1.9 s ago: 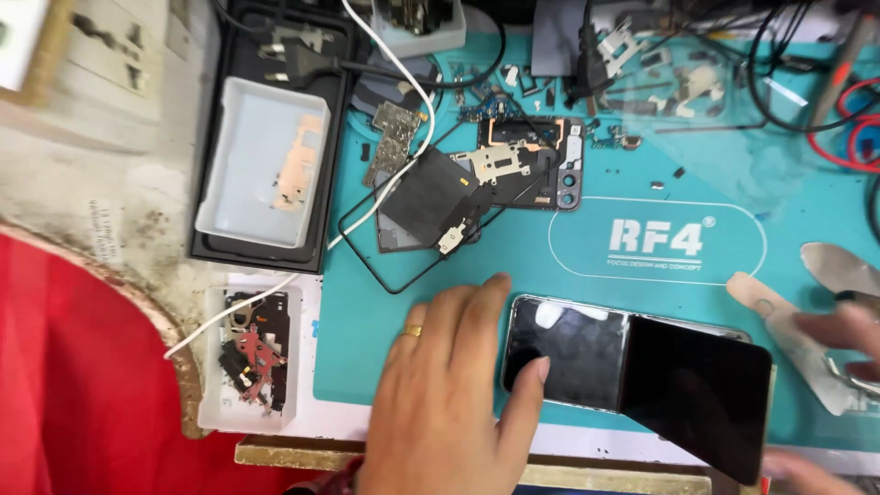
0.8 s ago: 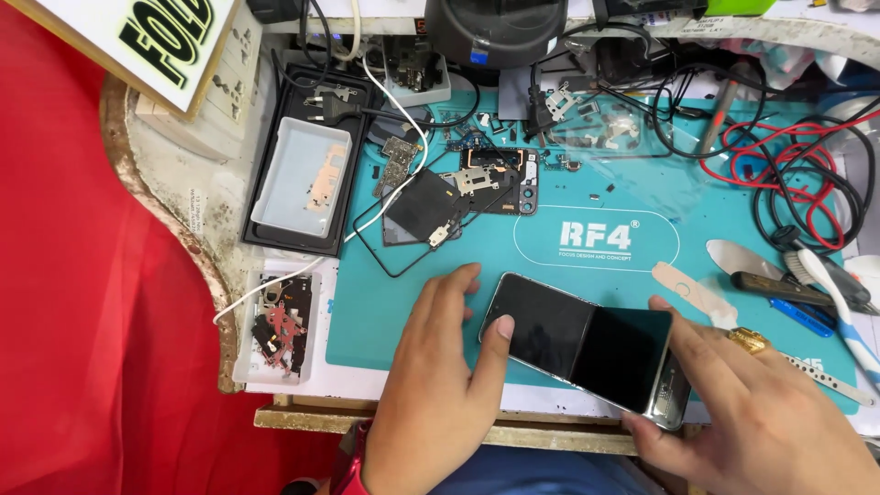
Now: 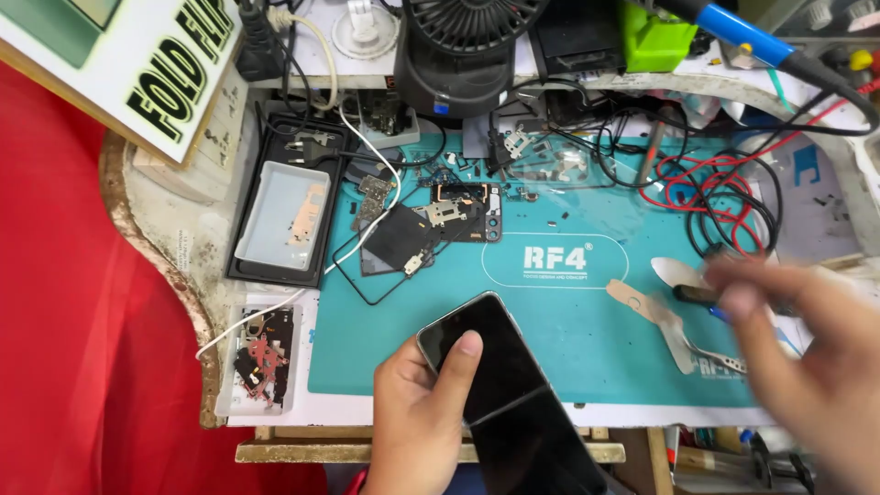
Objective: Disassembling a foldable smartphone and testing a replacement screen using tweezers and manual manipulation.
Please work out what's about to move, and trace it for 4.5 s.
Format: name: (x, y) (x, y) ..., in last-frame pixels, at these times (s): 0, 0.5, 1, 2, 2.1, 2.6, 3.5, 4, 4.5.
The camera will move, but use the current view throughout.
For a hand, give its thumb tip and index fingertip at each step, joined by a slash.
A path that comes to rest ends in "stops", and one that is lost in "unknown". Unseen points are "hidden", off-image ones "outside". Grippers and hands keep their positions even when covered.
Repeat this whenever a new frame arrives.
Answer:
foldable smartphone with loose screen: (509, 401) (507, 428) (504, 438) (497, 466) (498, 468) (513, 462) (536, 429) stops
small piece of clear tape: hidden hidden hidden hidden hidden (657, 38) (555, 386) (542, 387) (537, 387)
left hand: (473, 338)/(458, 371) (481, 368)/(484, 379) (484, 377)/(495, 376) (485, 408)/(499, 399) (484, 405)/(494, 407) (503, 404)/(510, 410) (545, 404)/(547, 416) (540, 403)/(553, 396) (539, 405)/(549, 399)
right hand: (734, 303)/(717, 272) (712, 90)/(740, 50) (769, 42)/(771, 44) outside/(729, 14) outside/(752, 22) (666, 43)/(685, 59) (571, 380)/(570, 401) (560, 386)/(556, 404) (560, 387)/(554, 393)

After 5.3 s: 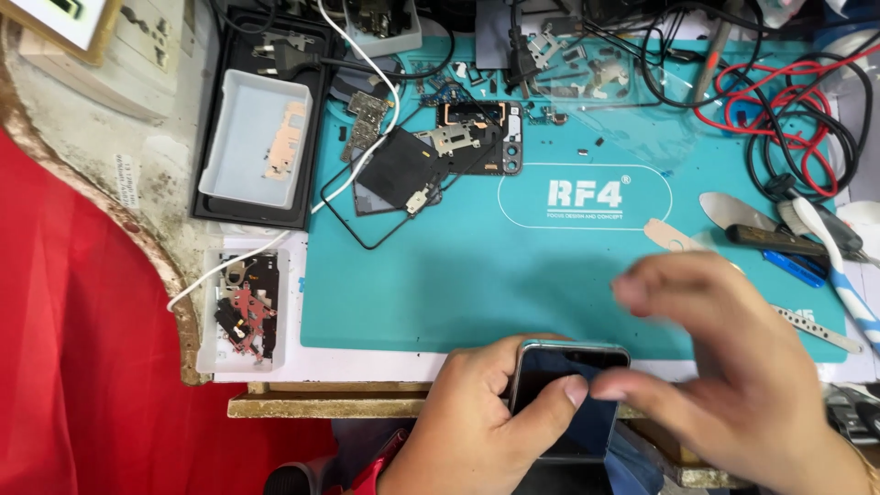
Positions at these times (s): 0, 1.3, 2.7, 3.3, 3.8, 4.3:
foldable smartphone with loose screen: (567, 406) (540, 318) (555, 311) (572, 307) (567, 301) (574, 320)
perforated metal tweezers: (811, 326) (811, 326) (811, 326) (811, 326) (777, 307) hidden
left hand: (581, 377)/(589, 366) (439, 298)/(447, 259) (569, 397)/(481, 231) (554, 350)/(506, 250) (534, 320)/(478, 229) (552, 335)/(517, 267)
right hand: (605, 386)/(612, 303) (630, 382)/(615, 359) (644, 265)/(590, 213) (804, 273)/(752, 209) (781, 321)/(773, 293) (840, 325)/(825, 339)

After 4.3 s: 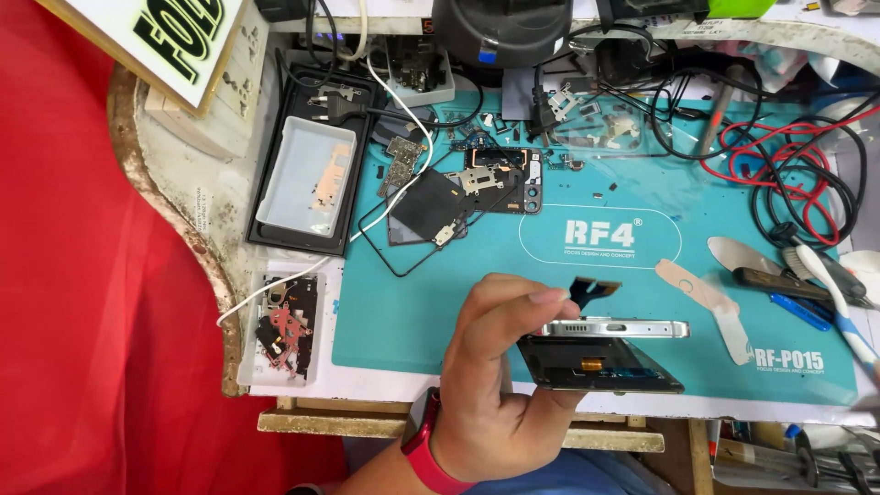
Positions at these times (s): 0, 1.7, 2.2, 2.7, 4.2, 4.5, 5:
foldable smartphone with loose screen: (602, 349) (623, 367) (623, 376) (596, 296) (600, 245) stops
left hand: (581, 362)/(553, 301) (565, 362)/(565, 354) (590, 377)/(572, 369) (588, 315)/(564, 267) (584, 259)/(560, 216) stops

